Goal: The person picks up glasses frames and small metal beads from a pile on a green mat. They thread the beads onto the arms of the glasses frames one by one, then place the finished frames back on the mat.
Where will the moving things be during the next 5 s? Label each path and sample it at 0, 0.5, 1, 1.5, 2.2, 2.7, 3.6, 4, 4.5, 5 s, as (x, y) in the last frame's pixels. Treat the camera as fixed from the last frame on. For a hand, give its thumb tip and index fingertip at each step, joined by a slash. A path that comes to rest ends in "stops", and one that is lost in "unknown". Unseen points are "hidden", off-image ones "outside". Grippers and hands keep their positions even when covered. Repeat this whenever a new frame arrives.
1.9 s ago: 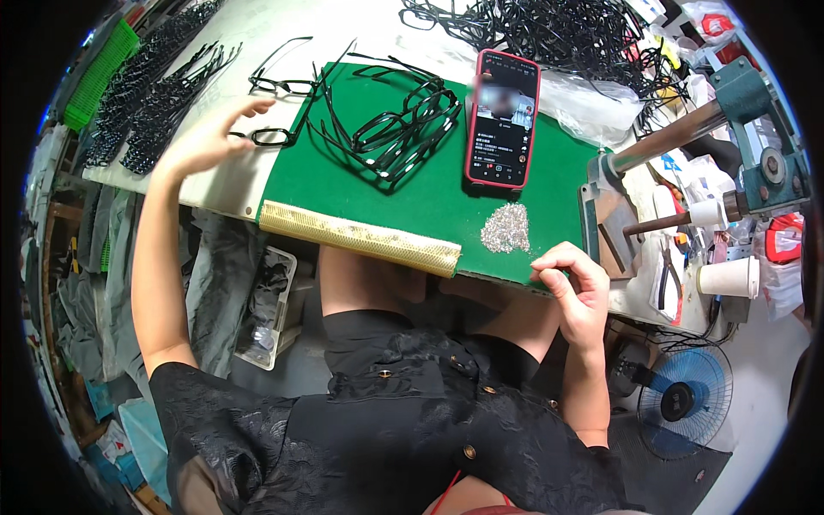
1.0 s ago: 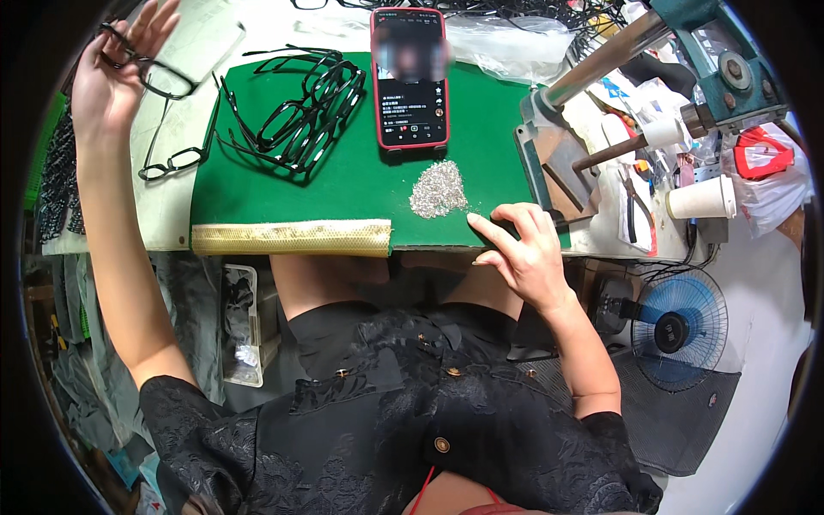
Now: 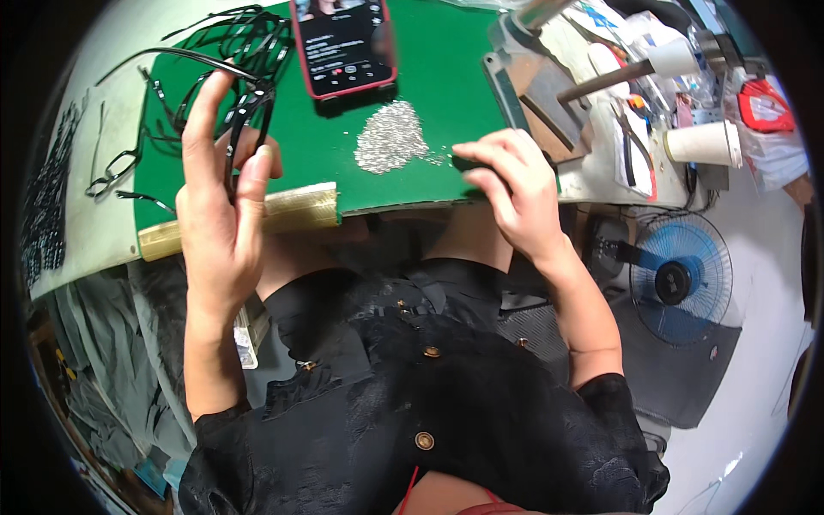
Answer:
black glasses frame: (245, 142) (261, 142) (264, 143) (265, 147) (276, 149) (281, 146) (295, 148) (290, 146) (293, 144) (280, 139)
left hand: (259, 152)/(223, 76) (274, 165)/(262, 102) (279, 164)/(270, 99) (282, 167)/(272, 105) (284, 171)/(278, 110) (291, 166)/(283, 105) (300, 171)/(298, 110) (298, 168)/(294, 110) (295, 170)/(295, 111) (287, 168)/(280, 100)
right hand: (469, 175)/(468, 155) (468, 162)/(467, 156) (462, 171)/(466, 162) (449, 162)/(460, 158) (456, 171)/(463, 165) (470, 166)/(470, 161) (448, 168)/(463, 158) (475, 157)/(475, 154) (459, 166)/(466, 157) (456, 161)/(465, 156)

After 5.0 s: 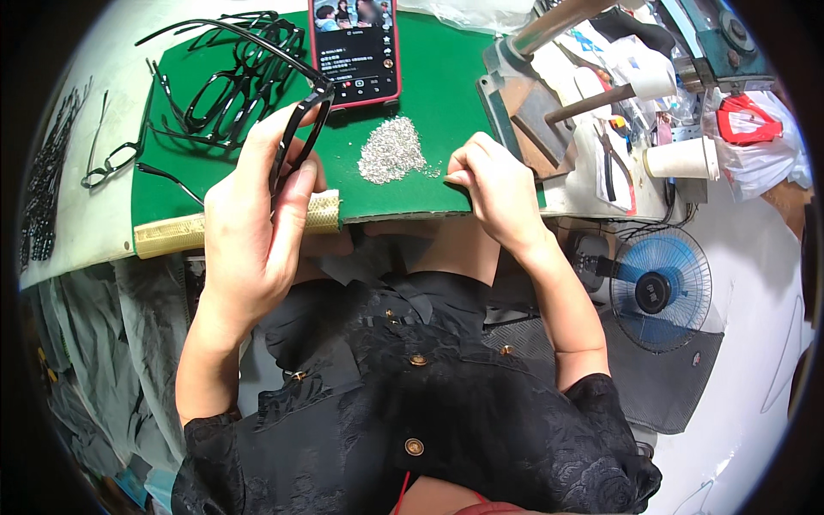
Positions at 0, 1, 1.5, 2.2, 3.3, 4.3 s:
black glasses frame: (296, 139) (509, 226) (508, 224) (506, 224) (510, 218) (513, 216)
left hand: (301, 166)/(301, 101) (512, 278)/(515, 199) (511, 277)/(526, 212) (523, 275)/(531, 218) (508, 271)/(523, 209) (528, 260)/(534, 202)
right hand: (450, 174)/(459, 169) (534, 172)/(539, 171) (554, 182)/(543, 175) (548, 183)/(546, 177) (540, 179)/(543, 173) (549, 172)/(554, 161)

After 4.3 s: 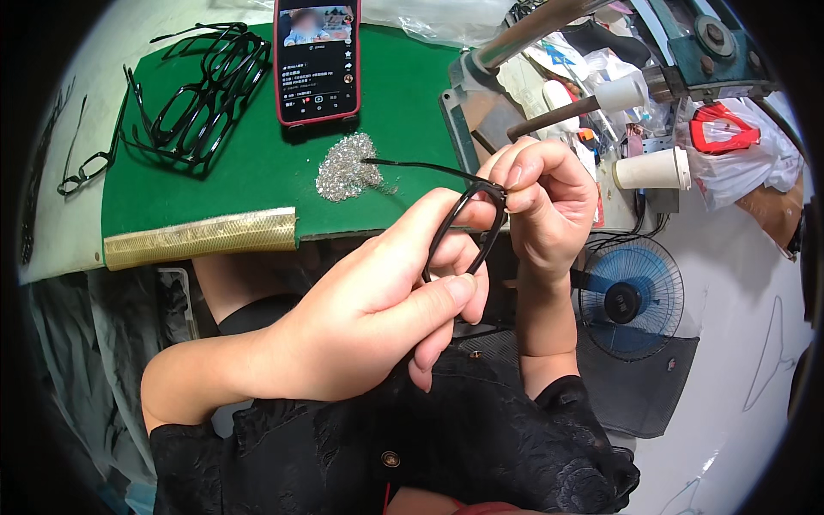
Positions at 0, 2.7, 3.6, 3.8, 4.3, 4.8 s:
black glasses frame: (463, 234) (626, 102) (557, 132) (492, 165) (229, 172) (282, 171)
left hand: (476, 280)/(487, 219) (644, 133)/(631, 121) (534, 170)/(546, 146) (455, 195)/(483, 169) (236, 212)/(232, 139) (289, 206)/(289, 124)

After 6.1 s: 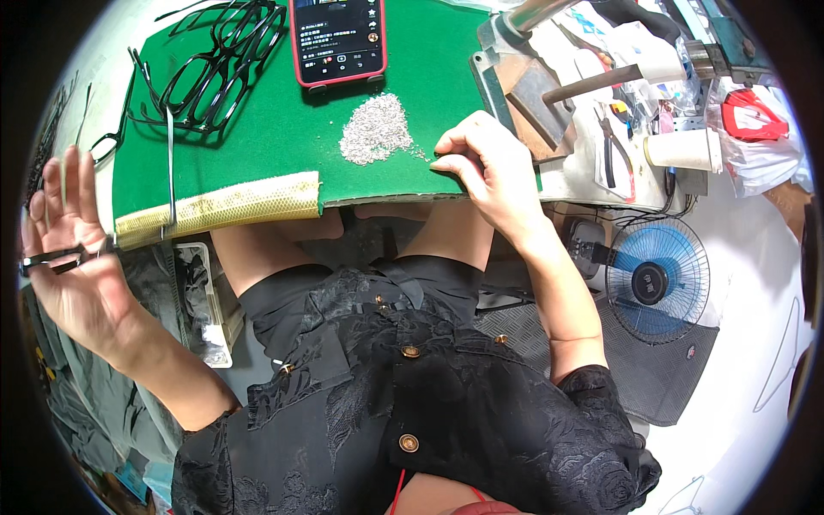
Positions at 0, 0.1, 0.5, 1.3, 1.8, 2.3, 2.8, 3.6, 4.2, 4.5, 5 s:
black glasses frame: (67, 257) (70, 251) (110, 263) (533, 211) (534, 215) (537, 218) (537, 215) (531, 210) (533, 203) (540, 200) (540, 194)
left hand: (34, 241)/(47, 189) (33, 268)/(54, 211) (87, 313)/(136, 193) (521, 275)/(535, 205) (523, 275)/(530, 220) (530, 276)/(539, 227) (526, 274)/(540, 227) (527, 268)/(541, 219) (531, 266)/(546, 214) (531, 264)/(550, 209) (529, 259)/(545, 200)
right hand: (443, 160)/(451, 151) (440, 159)/(448, 151) (438, 162)/(450, 153) (570, 158)/(563, 157) (569, 160)/(561, 161) (572, 161)/(563, 165) (562, 167)/(568, 169) (577, 163)/(563, 158) (580, 156)/(566, 153) (583, 155)/(571, 152) (584, 153)/(570, 147)

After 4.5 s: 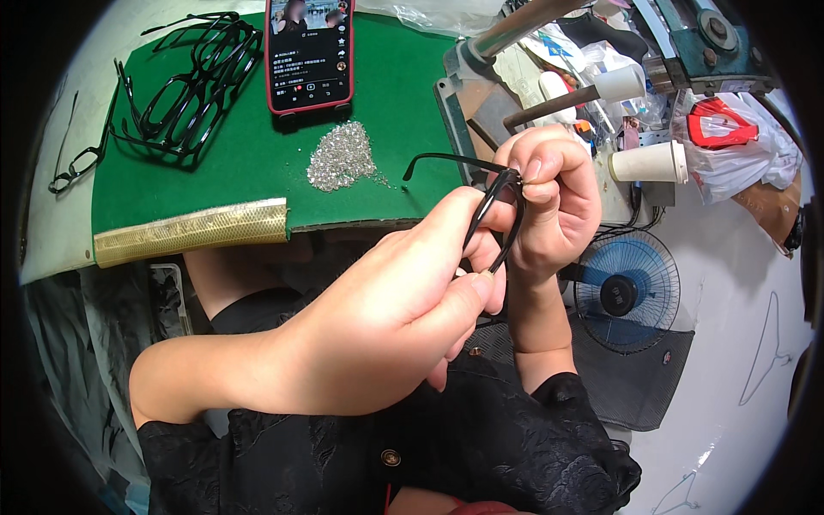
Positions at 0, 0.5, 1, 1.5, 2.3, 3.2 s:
black glasses frame: (493, 221) (493, 216) (490, 216) (505, 198) (615, 88) (626, 94)
left hand: (485, 282)/(504, 230) (482, 277)/(500, 221) (480, 276)/(496, 218) (513, 251)/(522, 204) (630, 106)/(616, 83) (637, 109)/(628, 95)
right hand: (534, 177)/(523, 175) (535, 175)/(523, 170) (516, 179)/(521, 166) (536, 150)/(532, 139) (595, 173)/(569, 152) (580, 179)/(560, 172)

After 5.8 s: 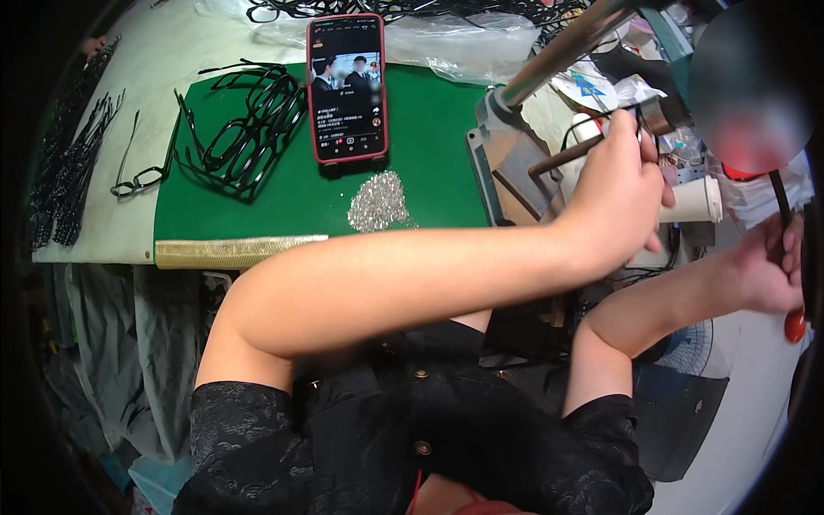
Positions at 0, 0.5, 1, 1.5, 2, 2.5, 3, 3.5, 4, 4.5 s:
black glasses frame: (637, 142) (571, 228) (373, 279) (114, 242) (145, 160) (107, 192) stops
black glasses frame: hidden hidden hidden hidden (258, 121) (231, 77) (117, 68) (179, 144) (221, 179) (229, 175)
left hand: (657, 170)/(646, 158) (518, 220)/(523, 208) (376, 276)/(387, 261) (93, 238)/(88, 224) (143, 168)/(144, 152) (198, 66)/(199, 87) (106, 73)/(110, 92) (210, 231)/(189, 95) (213, 192)/(235, 204) (230, 198)/(241, 134)

